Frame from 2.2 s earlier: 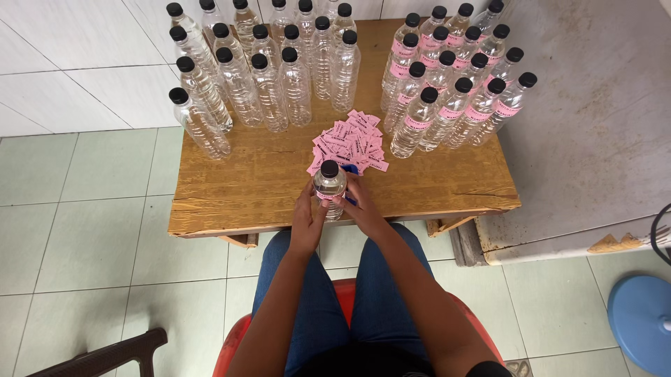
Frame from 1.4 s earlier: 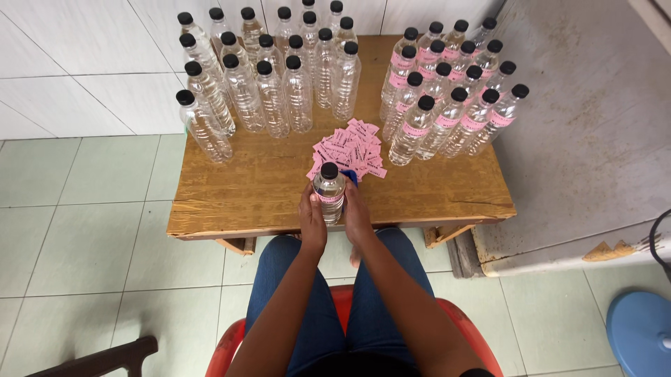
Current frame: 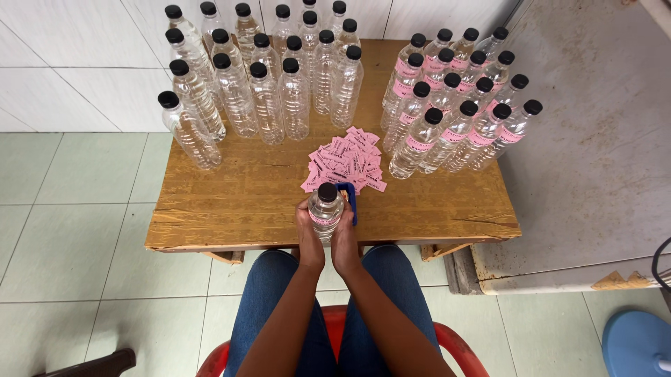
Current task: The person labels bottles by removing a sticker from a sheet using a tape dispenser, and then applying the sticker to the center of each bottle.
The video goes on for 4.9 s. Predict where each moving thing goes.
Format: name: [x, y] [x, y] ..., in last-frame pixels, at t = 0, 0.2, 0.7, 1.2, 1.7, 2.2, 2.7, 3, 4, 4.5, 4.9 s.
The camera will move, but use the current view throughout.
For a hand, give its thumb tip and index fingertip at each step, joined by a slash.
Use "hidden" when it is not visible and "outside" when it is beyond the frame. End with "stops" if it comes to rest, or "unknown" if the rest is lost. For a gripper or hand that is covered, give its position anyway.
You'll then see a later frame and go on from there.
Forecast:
clear bottle with black cap and pink label: [326, 215] [325, 214] [325, 213] [327, 215] [325, 215] [326, 213] [327, 209] [326, 207] [325, 209] [359, 193] [465, 181]
left hand: [300, 214]/[314, 201] [319, 223]/[313, 200] [304, 209]/[315, 200] [304, 208]/[316, 202] [301, 209]/[317, 204] [296, 230]/[300, 219] [257, 262]/[260, 272] [250, 257]/[250, 271] [322, 240]/[308, 217] [323, 240]/[317, 216] [321, 237]/[320, 219]
right hand: [343, 213]/[336, 198] [343, 211]/[336, 198] [346, 207]/[337, 195] [347, 203]/[338, 194] [346, 205]/[336, 197] [313, 224]/[336, 197] [312, 223]/[334, 196] [312, 222]/[335, 195] [311, 227]/[330, 198] [341, 213]/[358, 188] [438, 195]/[470, 181]

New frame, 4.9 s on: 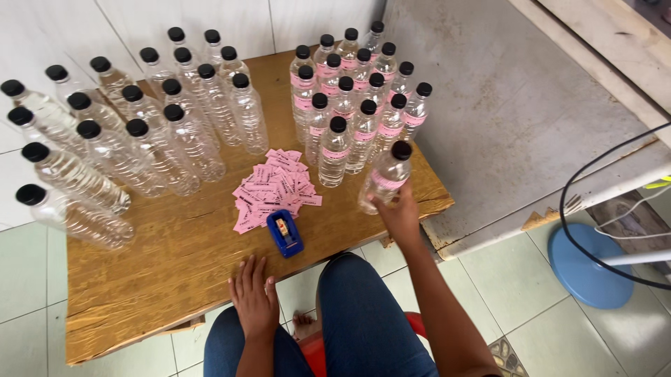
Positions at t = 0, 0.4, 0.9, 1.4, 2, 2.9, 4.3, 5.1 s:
clear bottle with black cap and pink label: [385, 180] [430, 157] [427, 143] [426, 139] [425, 140] [420, 146] stops
left hand: [269, 278]/[264, 258] [271, 276]/[264, 258] [272, 275]/[265, 257] [272, 275]/[264, 257] [272, 276]/[264, 258] [276, 274]/[264, 259] [293, 277]/[279, 253] [293, 276]/[276, 252]
right hand: [368, 198]/[393, 174] [411, 170]/[435, 156] [411, 163]/[425, 144] [409, 159]/[421, 139] [403, 167]/[439, 144] [294, 228]/[298, 231] [283, 237]/[288, 238] [283, 249]/[285, 253]

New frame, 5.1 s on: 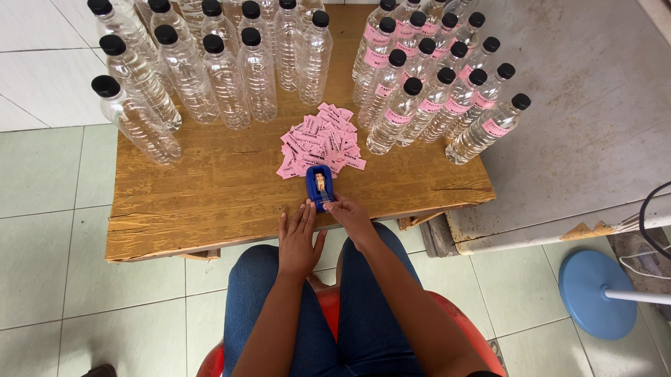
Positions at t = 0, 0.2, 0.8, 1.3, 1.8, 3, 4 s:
strip of clear tape: hidden hidden hidden [328, 201] [328, 206] [332, 222] [337, 235]
left hand: [325, 231]/[314, 204] [325, 231]/[314, 204] [327, 231]/[315, 204] [327, 231]/[315, 205] [326, 231]/[315, 204] [328, 232]/[329, 211] [327, 233]/[330, 211]
right hand: [324, 202]/[323, 207] [323, 202]/[320, 207] [329, 207]/[327, 208] [328, 210]/[326, 210] [335, 218]/[329, 218] [336, 244]/[333, 241] [345, 264]/[341, 266]

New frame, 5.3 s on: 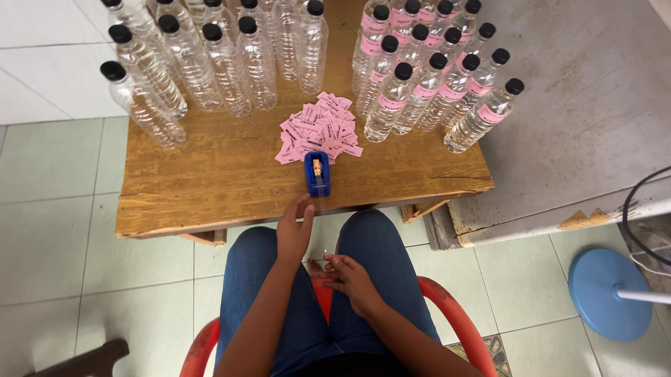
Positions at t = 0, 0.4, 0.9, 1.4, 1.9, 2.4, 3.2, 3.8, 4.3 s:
strip of clear tape: [323, 225] [325, 229] [325, 226] [325, 225] [324, 225] [324, 226] [319, 224] [307, 225] [300, 189]
left hand: [310, 207]/[308, 196] [317, 187]/[325, 193] [322, 188]/[324, 195] [322, 189]/[322, 194] [320, 191]/[323, 193] [320, 191]/[322, 194] [303, 187]/[310, 186] [289, 203]/[288, 188] [283, 176]/[280, 166]
right hand: [334, 258]/[324, 257] [337, 254]/[324, 257] [336, 254]/[324, 259] [335, 254]/[326, 260] [334, 254]/[325, 260] [334, 254]/[324, 260] [331, 258]/[328, 255] [328, 258]/[334, 230] [321, 212]/[323, 206]

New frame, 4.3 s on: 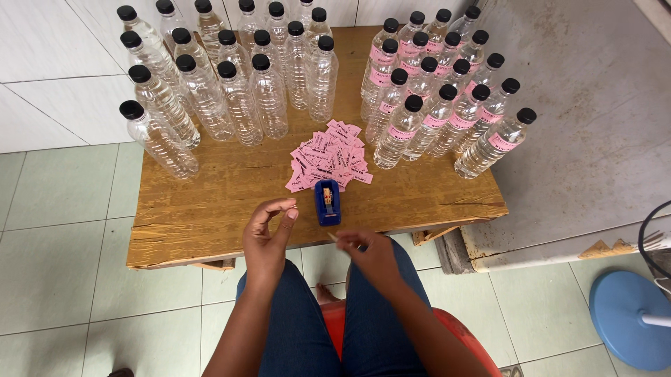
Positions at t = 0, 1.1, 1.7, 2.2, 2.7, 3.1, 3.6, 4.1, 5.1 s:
strip of clear tape: [313, 223] [270, 217] [295, 227] [335, 245] [338, 237] [333, 241] [336, 242] [320, 254] [321, 247]
pink paper label: hidden hidden [337, 167] [331, 215] [330, 236] [335, 249] [339, 254] [329, 278] [330, 269]
left hand: [297, 211]/[294, 202] [262, 209]/[261, 199] [288, 215]/[292, 205] [330, 231]/[333, 221] [328, 224]/[331, 211] [326, 224]/[326, 206] [332, 241]/[331, 203] [292, 248]/[313, 220] [288, 244]/[310, 217]
right hand: [334, 245]/[336, 238] [319, 163]/[320, 153] [342, 168]/[340, 162] [339, 216]/[336, 206] [337, 233]/[332, 225] [338, 245]/[333, 234] [335, 258]/[331, 249] [323, 283]/[332, 288] [325, 273]/[329, 277]

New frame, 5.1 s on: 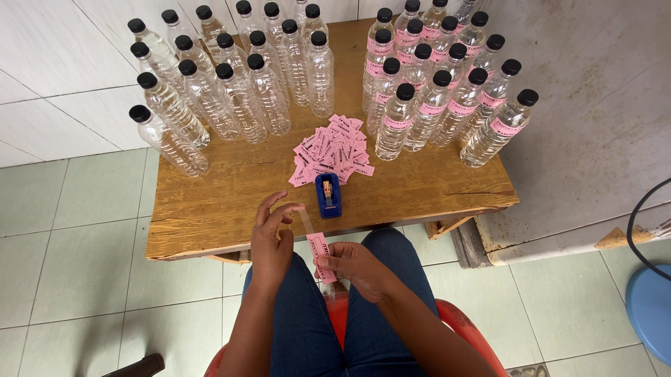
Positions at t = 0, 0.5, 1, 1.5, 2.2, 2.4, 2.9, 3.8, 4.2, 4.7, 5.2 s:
strip of clear tape: [312, 237] [342, 225] [337, 237] [338, 240] [336, 248] [331, 258] [312, 262] [341, 236] [341, 237] [350, 233] [333, 242]
pink paper label: [322, 258] [339, 233] [334, 240] [333, 245] [324, 261] [318, 270] [306, 269] [338, 241] [340, 239] [350, 234] [333, 243]
left hand: [282, 234]/[302, 207] [318, 243]/[316, 228] [327, 251]/[324, 251] [324, 257]/[322, 259] [316, 268]/[317, 271] [309, 277]/[314, 277] [296, 276]/[302, 276] [321, 263]/[319, 260] [312, 259]/[313, 243] [340, 268]/[336, 250] [333, 248]/[334, 238]
right hand: [316, 261]/[321, 266] [330, 234]/[337, 240] [347, 231]/[343, 224] [352, 230]/[341, 225] [363, 222]/[362, 224] [362, 224]/[361, 230] [381, 211]/[384, 213] [345, 234]/[344, 236] [344, 235]/[341, 232] [356, 228]/[355, 229] [336, 245]/[332, 240]

